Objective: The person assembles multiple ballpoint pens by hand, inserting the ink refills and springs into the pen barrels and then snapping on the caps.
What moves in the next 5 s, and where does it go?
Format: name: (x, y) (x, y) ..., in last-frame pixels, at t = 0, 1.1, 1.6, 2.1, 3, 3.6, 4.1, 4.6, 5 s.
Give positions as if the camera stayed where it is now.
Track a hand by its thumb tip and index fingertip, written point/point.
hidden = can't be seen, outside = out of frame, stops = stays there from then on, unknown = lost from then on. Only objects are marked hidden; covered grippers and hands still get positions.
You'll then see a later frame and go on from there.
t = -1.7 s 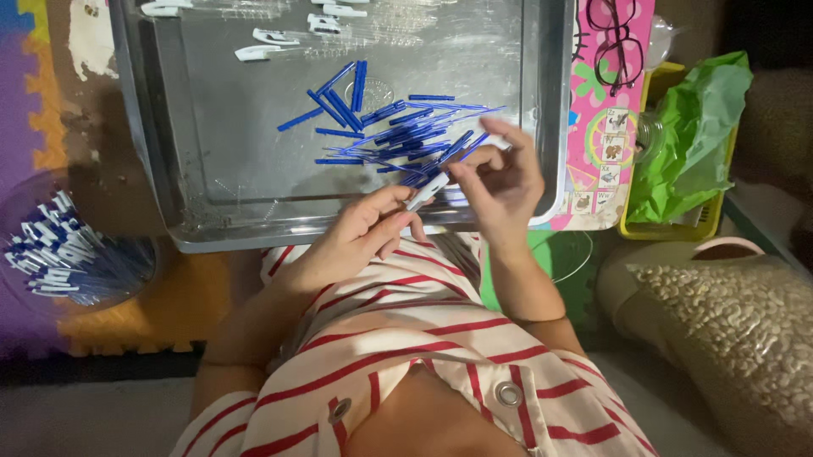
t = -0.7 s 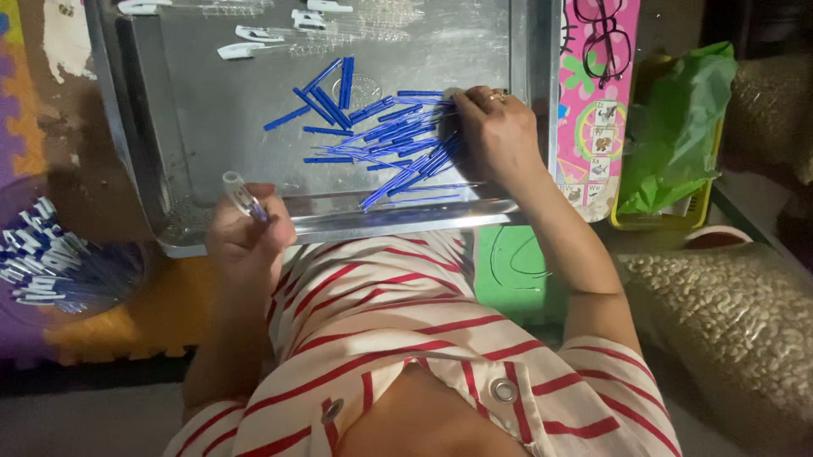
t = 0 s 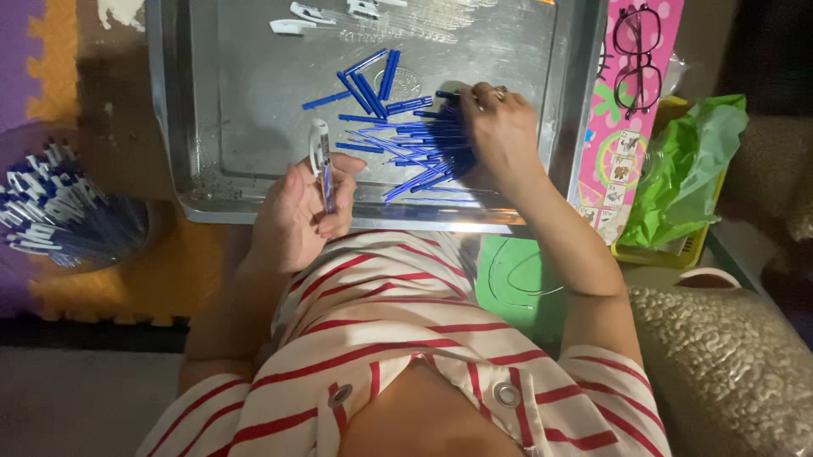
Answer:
clear pen barrel with white clip: (323, 165) (397, 185) (358, 176) (421, 184) (460, 209) (468, 217) (479, 215) (478, 209) (475, 199)
blue pen plunger: (453, 95) (456, 197) (427, 203) (538, 156) (513, 171) (514, 185) (515, 177) (504, 167) (499, 163)
left hand: (290, 167)/(357, 164) (426, 210)/(425, 195) (427, 195)/(432, 178) (422, 213)/(460, 192) (452, 232)/(491, 217) (464, 241)/(498, 243) (469, 249)/(513, 229) (472, 240)/(513, 231) (469, 233)/(497, 229)
right hand: (474, 103)/(466, 100) (484, 198)/(487, 185) (448, 222)/(460, 213) (574, 157)/(578, 140) (544, 168)/(556, 147) (535, 184)/(545, 160) (530, 184)/(541, 163) (531, 178)/(533, 165) (507, 196)/(520, 163)

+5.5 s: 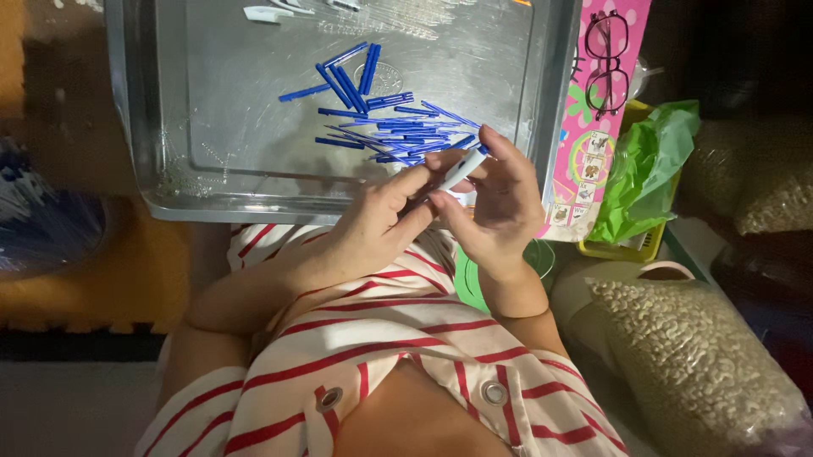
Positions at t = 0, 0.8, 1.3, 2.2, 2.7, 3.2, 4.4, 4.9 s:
clear pen barrel with white clip: (452, 176) (455, 199) (448, 184) (454, 185) (445, 188) (447, 176) hidden hidden
blue pen plunger: (483, 150) (487, 170) (487, 165) (488, 157) (481, 155) (475, 152) hidden hidden
left hand: (443, 197)/(460, 183) (451, 228)/(476, 230) (443, 200)/(460, 191) (444, 207)/(456, 206) (434, 202)/(448, 193) (441, 193)/(441, 209) outside outside
right hand: (432, 194)/(494, 130) (510, 195)/(495, 156) (429, 204)/(488, 151) (450, 199)/(449, 146) (488, 154)/(449, 185) (411, 191)/(423, 150) (556, 168)/(573, 148) (560, 168)/(578, 153)

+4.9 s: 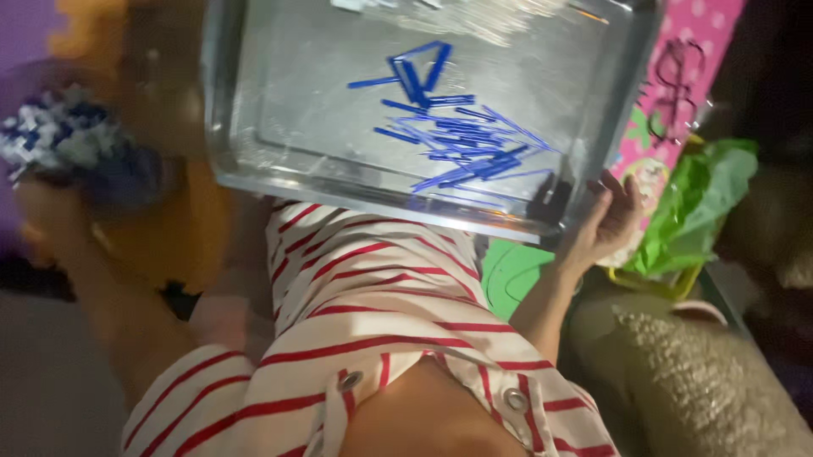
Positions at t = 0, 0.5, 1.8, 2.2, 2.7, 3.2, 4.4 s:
clear pen barrel with white clip: (360, 6) (360, 6) (360, 6) (360, 6) outside (349, 7) (348, 9)
thin blue ink refill: hidden hidden hidden hidden hidden (531, 135) (660, 181)
blue pen plunger: (372, 83) (372, 83) (380, 105) (369, 119) stops
right hand: (610, 192)/(632, 180) (486, 168)/(482, 154) (548, 178)/(566, 159) (579, 178)/(592, 169) (545, 174)/(551, 157) (536, 154)/(532, 127) (628, 179)/(635, 180)

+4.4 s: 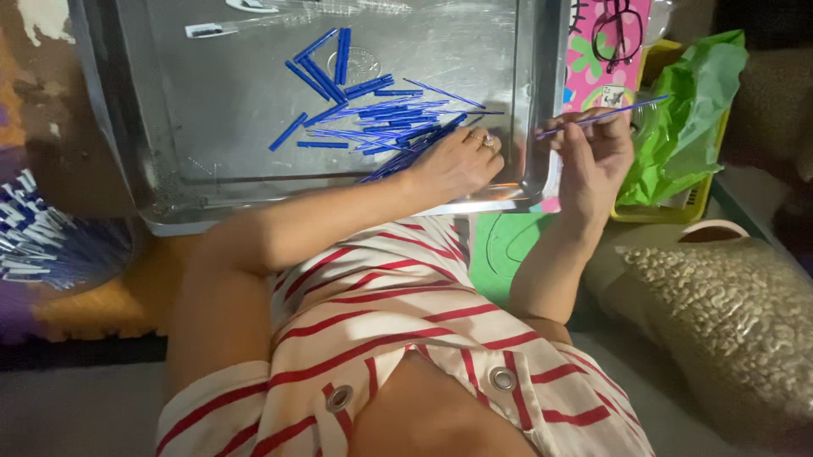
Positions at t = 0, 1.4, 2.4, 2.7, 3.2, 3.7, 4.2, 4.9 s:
clear pen barrel with white clip: (226, 28) (226, 28) (226, 28) (226, 28) (286, 103) (369, 208) (375, 192) (350, 220)
thin blue ink refill: (603, 116) (487, 188) (449, 202) (486, 183) (473, 182) (461, 181) (460, 184) hidden
left hand: (504, 172)/(490, 158) (408, 193)/(415, 193) (395, 219)/(389, 183) (218, 54)/(198, 20) (207, 102)/(181, 89) (368, 209)/(397, 184) (378, 201)/(398, 185) (347, 230)/(347, 213)
right hand: (570, 123)/(579, 121) (456, 185)/(462, 189) (470, 194)/(460, 188) (503, 179)/(503, 170) (493, 174)/(487, 166) (494, 175)/(486, 166) (479, 181)/(486, 165) (379, 234)/(358, 217)

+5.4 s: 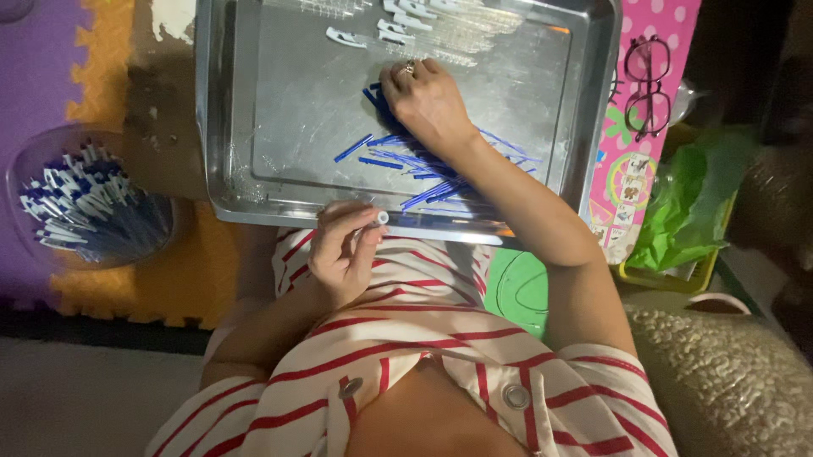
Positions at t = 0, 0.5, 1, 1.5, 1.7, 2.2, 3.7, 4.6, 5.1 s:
clear pen barrel with white clip: (375, 222) (398, 179) (417, 205) (447, 222) (455, 226) (470, 230) (495, 219) (501, 219) (503, 217)
blue pen plunger: (419, 113) (453, 162) (523, 184) (519, 206) (524, 215) (536, 198) (539, 193) (547, 188) (546, 186)
left hand: (374, 226)/(373, 212) (430, 184)/(421, 160) (446, 206)/(455, 174) (456, 224)/(477, 196) (460, 236)/(482, 206) (472, 250)/(498, 245) (483, 249)/(519, 242) (490, 252)/(523, 246) (491, 247)/(524, 242)
right hand: (400, 79)/(398, 77) (451, 165)/(450, 152) (546, 186)/(537, 171) (554, 208)/(551, 191) (556, 214)/(554, 197) (551, 194)/(544, 183) (561, 205)/(552, 187) (563, 185)/(559, 176) (559, 188)/(566, 176)

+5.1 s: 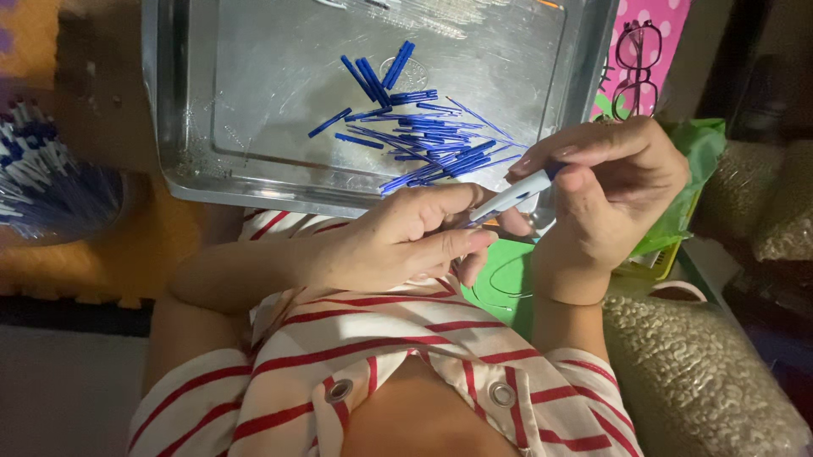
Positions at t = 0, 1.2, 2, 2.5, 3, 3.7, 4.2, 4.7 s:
clear pen barrel with white clip: (502, 203) (474, 171) (462, 166) (457, 158) (450, 180) (442, 157) (422, 151) hidden
blue pen plunger: (554, 170) (513, 148) (499, 137) (490, 131) (490, 156) (466, 130) (451, 124) hidden
left hand: (486, 236)/(521, 231) (437, 186)/(462, 168) (459, 183)/(486, 163) (439, 178)/(459, 158) (454, 194)/(446, 219) (435, 177)/(458, 167) (396, 173)/(409, 147) unknown
right hand: (569, 173)/(573, 160) (436, 187)/(461, 147) (463, 180)/(503, 118) (423, 173)/(440, 141) (533, 134)/(464, 154) (419, 177)/(459, 107) (486, 183)/(554, 103) (573, 188)/(602, 172)

